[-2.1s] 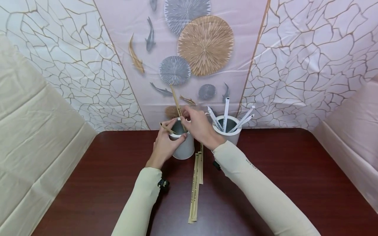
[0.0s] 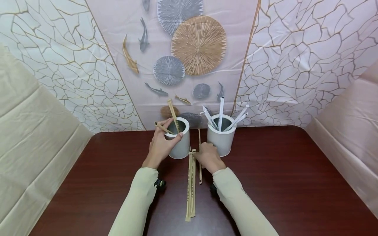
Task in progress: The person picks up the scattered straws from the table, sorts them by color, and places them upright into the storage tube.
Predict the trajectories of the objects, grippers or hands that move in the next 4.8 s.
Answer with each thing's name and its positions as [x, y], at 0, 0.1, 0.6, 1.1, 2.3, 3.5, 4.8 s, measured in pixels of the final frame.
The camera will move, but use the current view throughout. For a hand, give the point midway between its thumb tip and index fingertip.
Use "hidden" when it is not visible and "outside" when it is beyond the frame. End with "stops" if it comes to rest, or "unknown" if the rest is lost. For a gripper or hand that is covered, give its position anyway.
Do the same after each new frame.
brown paper-wrapped straw: [200, 157] [200, 155] [196, 130] [177, 101] [169, 118] stops
brown paper-wrapped straw: [194, 183] [194, 183] [194, 183] [194, 183] [194, 183] [196, 181] [173, 116]
right hand: [202, 157] [202, 157] [199, 131] [180, 102] [202, 133] [198, 174] [176, 115]

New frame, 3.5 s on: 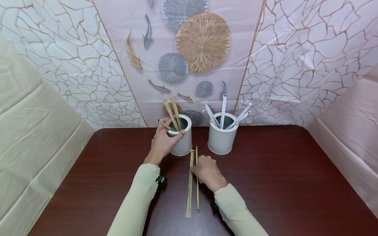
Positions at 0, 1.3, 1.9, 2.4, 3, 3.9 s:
brown paper-wrapped straw: [197, 178] [176, 113] [169, 126] stops
brown paper-wrapped straw: [190, 183] [190, 183] [190, 183] [190, 183] [190, 184] [200, 114]
right hand: [200, 171] [179, 112] [184, 126] [202, 142] [194, 177] [201, 115]

